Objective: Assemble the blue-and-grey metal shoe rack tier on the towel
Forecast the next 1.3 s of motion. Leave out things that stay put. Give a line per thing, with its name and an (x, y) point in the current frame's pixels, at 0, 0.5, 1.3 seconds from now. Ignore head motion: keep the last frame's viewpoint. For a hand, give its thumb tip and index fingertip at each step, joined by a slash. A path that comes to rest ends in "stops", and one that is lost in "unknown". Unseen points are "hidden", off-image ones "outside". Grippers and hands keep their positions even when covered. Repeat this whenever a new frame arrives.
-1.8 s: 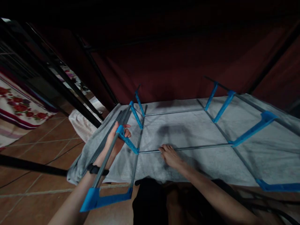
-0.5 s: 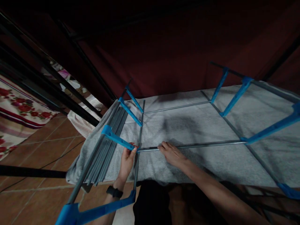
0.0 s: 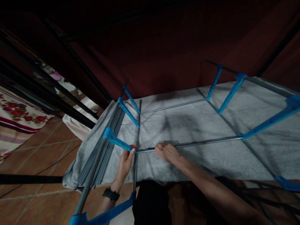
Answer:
left hand: (134, 149)/(135, 147) (136, 150)/(136, 149) (117, 144)/(114, 136)
right hand: (156, 152)/(157, 152) (154, 152)/(156, 152) (167, 136)/(165, 135)

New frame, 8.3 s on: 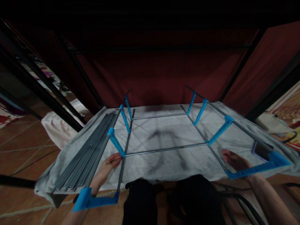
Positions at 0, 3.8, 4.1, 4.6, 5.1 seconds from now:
left hand: (122, 160)/(122, 157) (120, 160)/(120, 151) (114, 154)/(116, 150) (116, 145)/(122, 151) (116, 144)/(122, 151)
right hand: (233, 158)/(223, 153) (199, 174)/(197, 170) (149, 156)/(145, 153) (141, 155)/(141, 156) (140, 155)/(140, 156)

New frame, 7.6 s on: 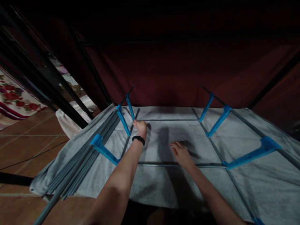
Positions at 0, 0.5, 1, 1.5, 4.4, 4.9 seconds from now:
blue-and-grey shoe rack frame: (171, 164) (167, 167) (168, 170) (166, 168) (160, 181) (162, 171)
left hand: (143, 123)/(139, 119) (134, 113)/(133, 115) (135, 111)/(135, 114) (135, 112)/(135, 115) (97, 132)/(98, 131) (100, 131)/(102, 130)
right hand: (173, 148)/(169, 146) (160, 124)/(158, 121) (149, 122)/(150, 121) (148, 121)/(149, 121) (298, 185)/(278, 172) unknown

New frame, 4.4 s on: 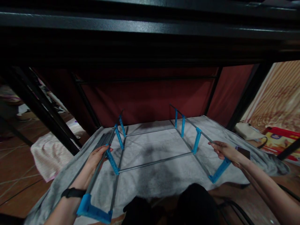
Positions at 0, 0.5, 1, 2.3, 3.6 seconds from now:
left hand: (109, 147)/(109, 146) (112, 145)/(112, 145) (110, 147)/(110, 147) (110, 146)/(110, 144) (109, 192)/(108, 183)

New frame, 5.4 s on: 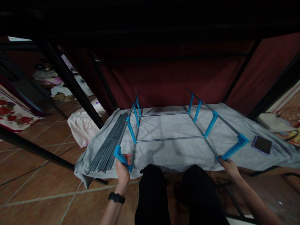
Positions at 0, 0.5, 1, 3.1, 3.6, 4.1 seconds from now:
left hand: (121, 156)/(130, 156) (120, 154)/(130, 158) (118, 159)/(124, 159) unknown
right hand: (219, 159)/(218, 159) (218, 159)/(217, 159) (212, 174)/(212, 168) (194, 162)/(187, 158) (191, 147)/(189, 142) (189, 126)/(187, 127)

